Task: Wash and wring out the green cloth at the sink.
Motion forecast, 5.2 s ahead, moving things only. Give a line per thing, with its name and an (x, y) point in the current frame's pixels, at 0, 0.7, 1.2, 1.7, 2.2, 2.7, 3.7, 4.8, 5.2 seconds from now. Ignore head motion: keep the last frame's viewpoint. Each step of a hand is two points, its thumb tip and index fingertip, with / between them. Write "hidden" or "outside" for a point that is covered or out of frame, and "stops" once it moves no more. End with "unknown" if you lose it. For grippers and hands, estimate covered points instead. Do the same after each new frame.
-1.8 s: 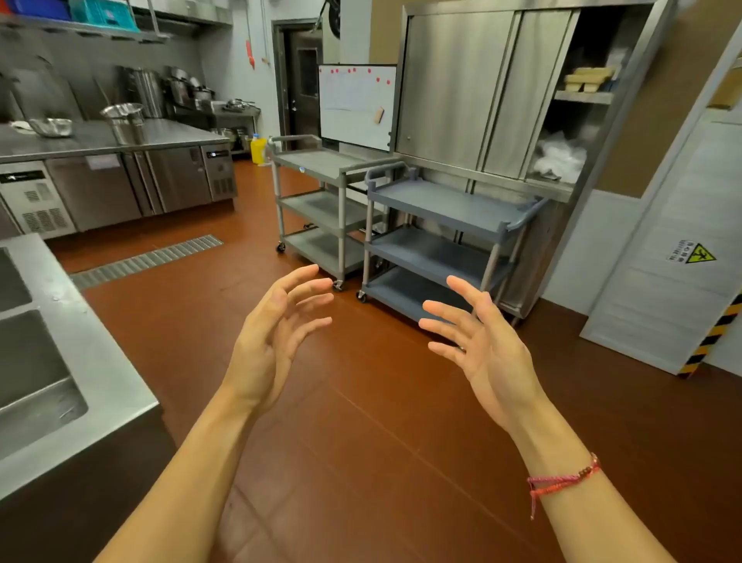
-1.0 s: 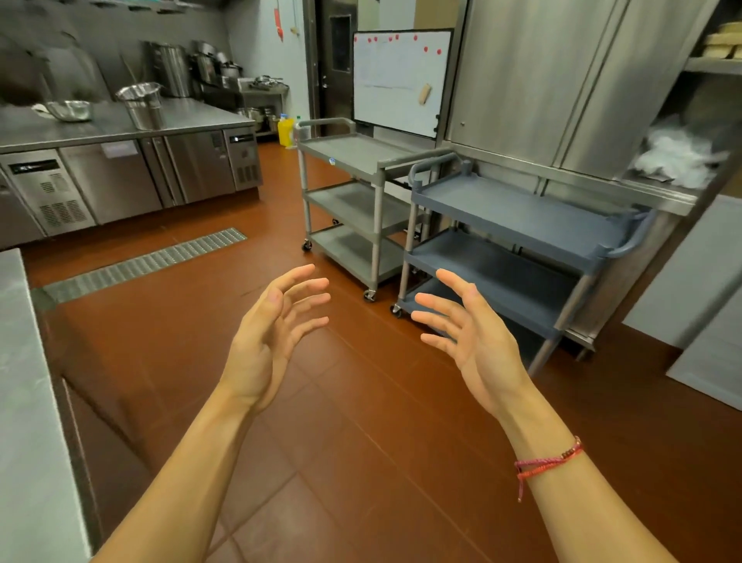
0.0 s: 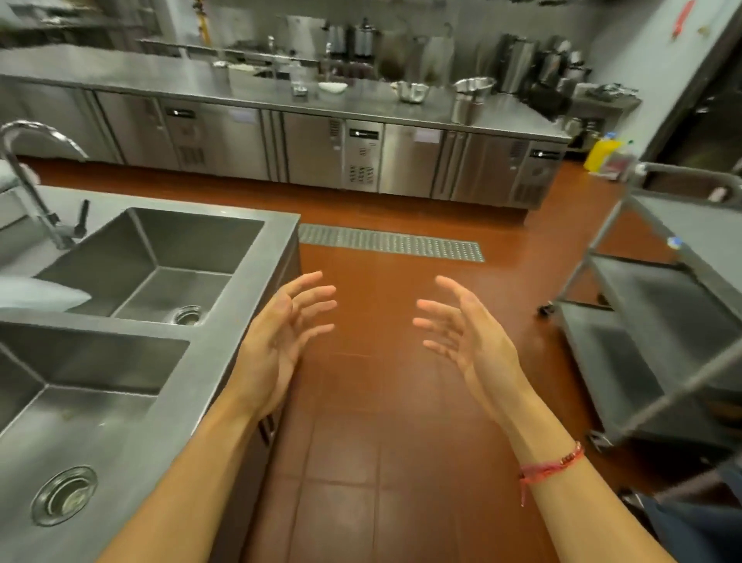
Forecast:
left hand: (304, 294)/(322, 278) (114, 252)/(110, 262) outside outside outside outside outside outside outside
right hand: (461, 291)/(436, 278) (224, 204)/(201, 217) (29, 274)/(1, 288) outside outside outside outside outside outside

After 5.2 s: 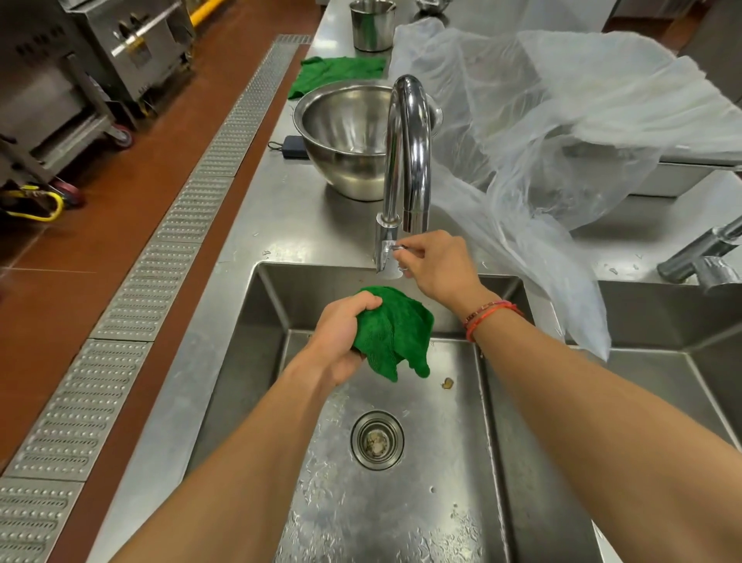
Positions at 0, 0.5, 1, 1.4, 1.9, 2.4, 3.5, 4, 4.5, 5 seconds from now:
green cloth: (394, 331) (397, 334) (398, 334) (397, 337) (375, 347) (389, 352) (379, 342) (389, 341) (394, 358) (379, 347)
left hand: (378, 303)/(389, 305) (383, 305)/(397, 305) (385, 312)/(407, 309) (384, 306)/(393, 313) (368, 317)/(367, 323) (390, 331)/(400, 333) (351, 291)/(358, 313) (377, 303)/(406, 328) (372, 346)/(405, 333) (368, 313)/(403, 330)
right hand: (398, 248)/(394, 251) (399, 253)/(397, 259) (396, 270)/(396, 282) (387, 356)/(373, 344) (408, 355)/(409, 357) (392, 317)/(376, 338) (392, 324)/(392, 319) (372, 334)/(374, 349) (419, 321)/(383, 342) (374, 324)/(363, 322)

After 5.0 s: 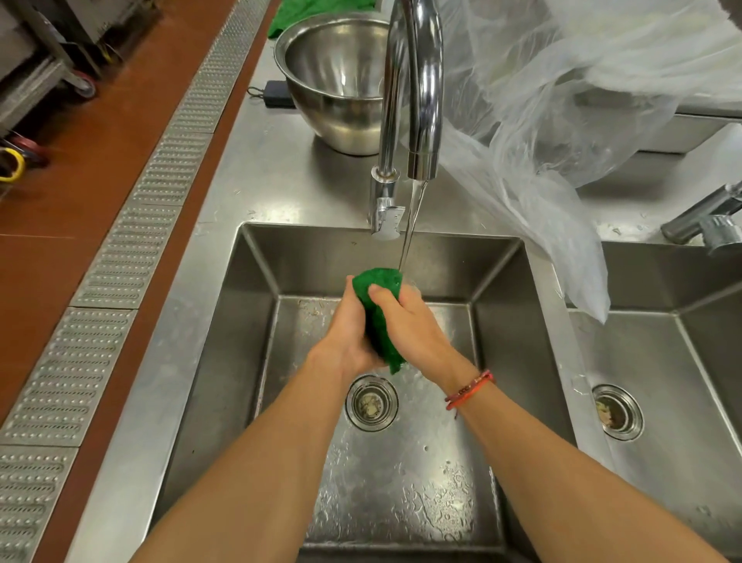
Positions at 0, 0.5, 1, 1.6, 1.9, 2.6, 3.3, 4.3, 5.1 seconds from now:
green cloth: (376, 311) (388, 328) (380, 328) (378, 327) (388, 295) (382, 324) (378, 312) (383, 322) (378, 331)
left hand: (364, 275)/(401, 294) (373, 291)/(377, 304) (365, 278)/(397, 300) (358, 283)/(402, 301) (383, 279)/(398, 297) (366, 285)/(401, 298) (369, 271)/(395, 297) (373, 285)/(381, 291) (358, 298)/(367, 306)
right hand: (371, 288)/(358, 285) (403, 274)/(401, 309) (398, 281)/(387, 309) (377, 284)/(375, 307) (370, 277)/(378, 308) (397, 284)/(398, 284) (386, 279)/(389, 319) (399, 216)/(387, 234) (398, 323)/(388, 313)

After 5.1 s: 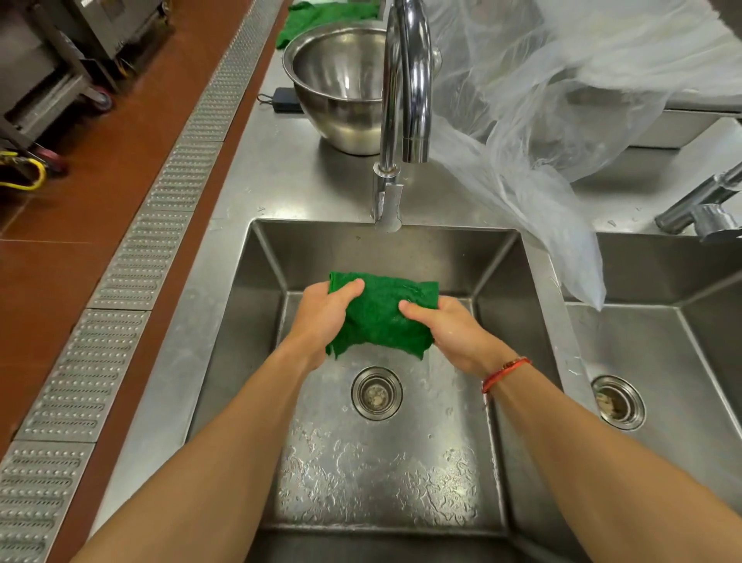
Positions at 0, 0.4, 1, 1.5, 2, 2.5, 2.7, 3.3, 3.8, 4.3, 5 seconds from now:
green cloth: (381, 313) (388, 325) (386, 330) (392, 321) (402, 317) (402, 345) (404, 343) (400, 349) (413, 316) (395, 331) (419, 330)
left hand: (362, 282)/(370, 289) (359, 314)/(371, 295) (362, 298)/(384, 297) (386, 326)/(376, 309) (340, 303)/(366, 291) (368, 341)/(381, 325) (377, 327)/(385, 314) (356, 326)/(387, 316) (375, 332)/(412, 268) (382, 346)/(380, 349) (376, 346)/(392, 290)
right hand: (399, 306)/(391, 299) (412, 315)/(395, 304) (410, 310)/(393, 303) (403, 319)/(389, 294) (446, 309)/(430, 299) (440, 364)/(418, 332) (442, 372)/(423, 351) (388, 345)/(371, 353) (397, 346)/(401, 342) (400, 333)/(406, 329) (401, 332)/(406, 346)

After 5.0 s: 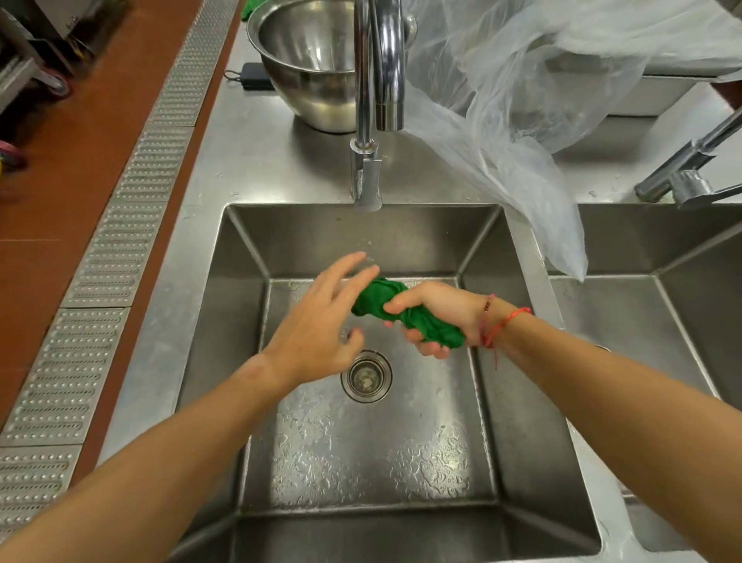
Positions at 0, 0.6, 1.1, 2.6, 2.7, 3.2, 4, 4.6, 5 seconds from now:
green cloth: (403, 310) (387, 308) (375, 317) (371, 315) (375, 307) (392, 306) (374, 295) (372, 305) (370, 302)
left hand: (360, 329)/(375, 270) (379, 311)/(378, 288) (380, 363)/(356, 339) (388, 350)/(367, 342) (392, 341)/(370, 329) (402, 348)/(397, 328) (340, 255)/(342, 243) (348, 289)/(355, 289) (378, 336)/(364, 326)
right hand: (385, 313)/(391, 327) (378, 345)/(394, 338) (393, 305)/(385, 307) (384, 307)/(372, 293) (390, 307)/(376, 285) (397, 294)/(401, 273) (360, 300)/(351, 314) (366, 350)/(376, 328) (386, 295)/(370, 277)

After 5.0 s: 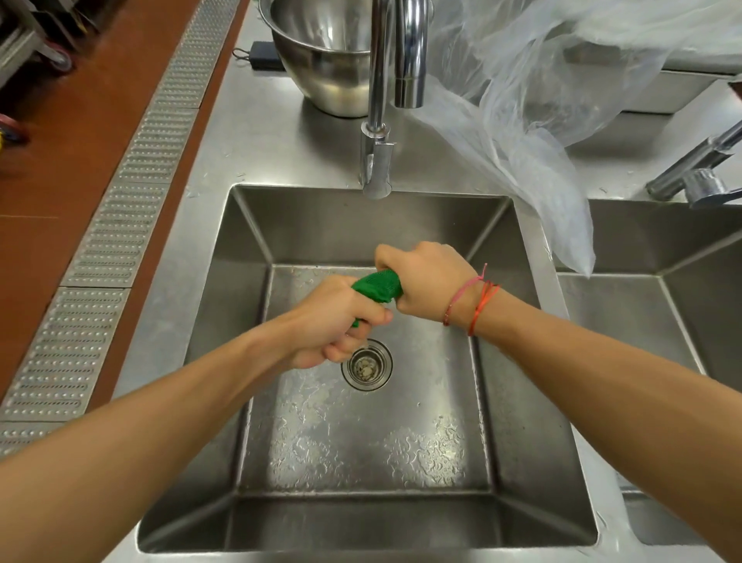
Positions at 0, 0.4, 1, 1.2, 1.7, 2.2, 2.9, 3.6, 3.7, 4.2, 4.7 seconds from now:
green cloth: (378, 287) (383, 289) (374, 283) (384, 259) (386, 261) (395, 217) (368, 276) (421, 349) (439, 349) (403, 270) (424, 223)
left hand: (385, 322)/(372, 310) (397, 324)/(371, 315) (367, 316)/(354, 262) (357, 262)/(343, 230) (386, 250)/(356, 212) (233, 246)/(250, 218) (225, 265)/(209, 286) (390, 280)/(422, 331) (372, 208)/(407, 260) (285, 168)/(348, 177) (171, 95)/(189, 96)
right hand: (393, 281)/(378, 262) (393, 282)/(393, 261) (394, 305)/(394, 267) (413, 288)/(401, 241) (371, 276)/(401, 255) (583, 140)/(555, 141) (580, 89)/(585, 111) (402, 100)/(380, 47) (479, 140)/(498, 135) (573, 141)/(523, 155) (688, 51)/(690, 105)

